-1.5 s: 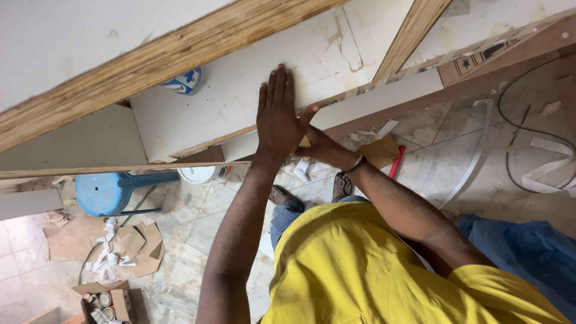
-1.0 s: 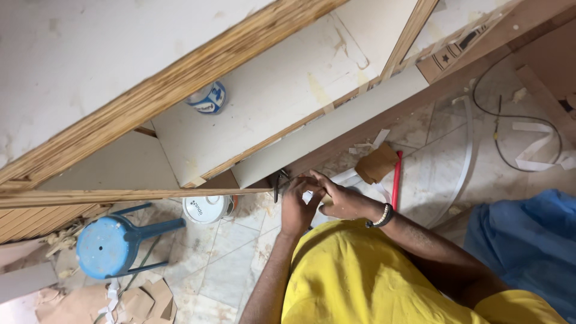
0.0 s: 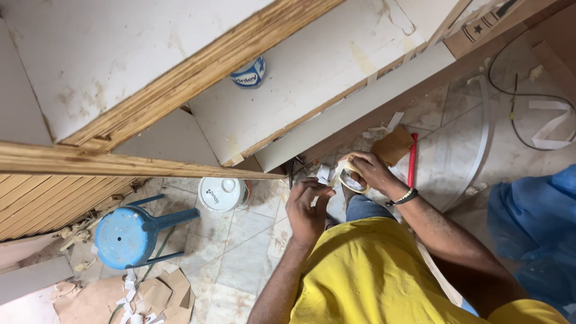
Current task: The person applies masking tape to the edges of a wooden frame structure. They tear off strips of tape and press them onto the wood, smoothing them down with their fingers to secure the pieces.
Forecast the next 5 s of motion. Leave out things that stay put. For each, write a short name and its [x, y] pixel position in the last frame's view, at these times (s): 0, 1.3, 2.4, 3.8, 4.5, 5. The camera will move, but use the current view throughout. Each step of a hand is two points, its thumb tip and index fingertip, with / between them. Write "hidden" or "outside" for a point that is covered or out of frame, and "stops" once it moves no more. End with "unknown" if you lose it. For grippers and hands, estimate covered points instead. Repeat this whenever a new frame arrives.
masking tape roll: [354, 180] [369, 109] hidden [374, 108] [381, 135] [387, 155]
masking tape strip: [336, 176] [355, 103] [366, 87] [364, 71] [357, 78] [352, 84]
left hand: [329, 192]/[326, 190] [385, 72]/[379, 64] [386, 66]/[383, 67] [369, 43]/[355, 39] [393, 84]/[359, 53] [399, 151]/[365, 127]
right hand: [352, 159]/[343, 163] [366, 103]/[357, 105] [357, 91]/[356, 83] [369, 107]/[359, 99] [376, 113]/[368, 114] [383, 171]/[369, 128]

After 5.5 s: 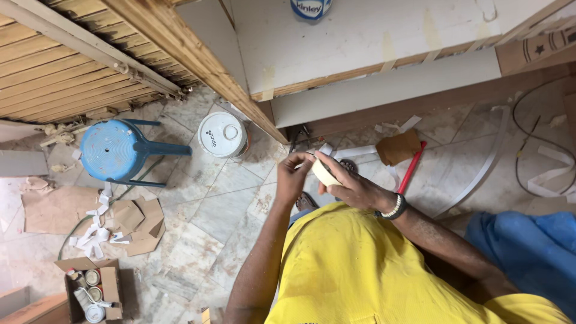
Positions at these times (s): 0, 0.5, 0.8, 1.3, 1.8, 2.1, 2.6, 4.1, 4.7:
masking tape roll: [326, 173] [335, 177] [346, 163] [381, 128] [365, 125] [361, 123] [358, 117] [361, 115] [368, 113]
masking tape strip: hidden [312, 162] [326, 150] [385, 149] [384, 89] [386, 79] [375, 72] [378, 65] hidden
left hand: [314, 160]/[314, 160] [304, 154]/[302, 154] [314, 150]/[315, 150] [335, 140]/[339, 143] [369, 92]/[364, 86] [373, 81]/[366, 77] [372, 83]/[366, 79] [366, 67]/[366, 67] [359, 62]/[356, 53]
right hand: [329, 188]/[320, 152] [333, 171]/[325, 169] [345, 154]/[333, 152] [394, 110]/[383, 107] [362, 116]/[354, 118] [361, 106]/[350, 108] [352, 102]/[347, 106] [354, 112]/[352, 104] [369, 101]/[368, 86]

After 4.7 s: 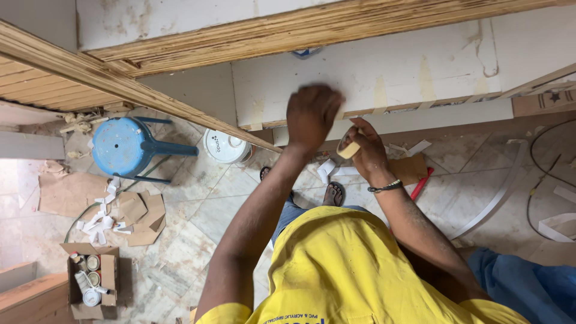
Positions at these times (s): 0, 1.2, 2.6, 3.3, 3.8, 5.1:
masking tape roll: [348, 147] [325, 173] [322, 154] hidden hidden [320, 153]
masking tape strip: hidden hidden [295, 135] [301, 118] [301, 123] hidden
left hand: [339, 103]/[337, 94] [316, 155]/[314, 155] [303, 128]/[296, 119] [302, 111]/[298, 107] [302, 110]/[296, 107] [301, 103]/[290, 91]
right hand: [350, 135]/[351, 120] [327, 191]/[322, 146] [312, 146]/[308, 137] [309, 126]/[308, 125] [317, 124]/[315, 122] [314, 142]/[307, 131]

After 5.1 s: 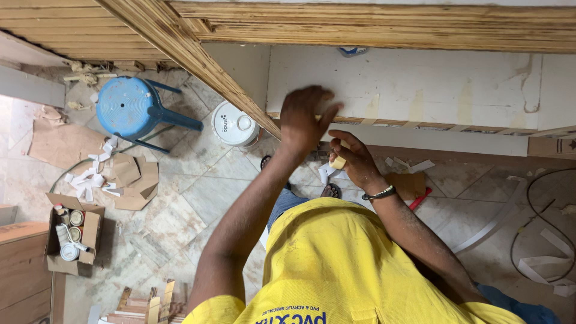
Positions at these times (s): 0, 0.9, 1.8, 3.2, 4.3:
masking tape roll: [337, 160] [356, 178] [316, 209] [390, 114] [390, 114]
left hand: [339, 109]/[330, 94] [291, 128]/[298, 120] [284, 110]/[288, 108] [328, 154]/[319, 115] outside
right hand: [336, 149]/[330, 135] [358, 168]/[354, 155] [318, 198]/[325, 186] [382, 70]/[384, 70] [386, 79]/[390, 75]

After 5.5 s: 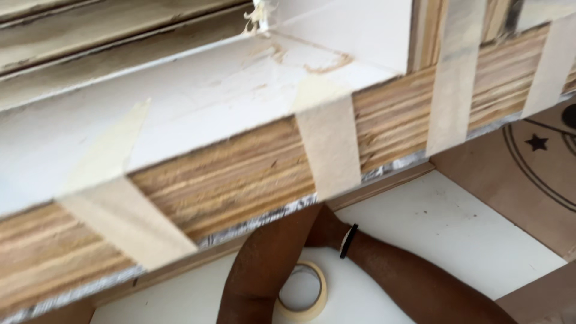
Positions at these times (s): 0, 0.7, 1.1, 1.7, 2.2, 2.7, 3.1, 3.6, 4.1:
masking tape roll: [301, 291] [301, 291] [301, 291] [301, 291] [301, 291] [301, 291] [301, 291] [301, 291] [287, 273]
left hand: [329, 81]/[345, 67] [402, 66]/[419, 53] [396, 68]/[413, 56] [454, 54]/[480, 41] [527, 91]/[556, 95] [293, 224]/[296, 195] [27, 207]/[41, 189] [95, 216]/[101, 200] outside
right hand: [285, 232]/[293, 229] [287, 225]/[300, 225] [285, 218]/[300, 220] [277, 238]/[295, 238] [277, 237]/[289, 234] [295, 210]/[300, 207] [293, 220]/[300, 213] [310, 201]/[318, 196] [306, 290]/[296, 240]

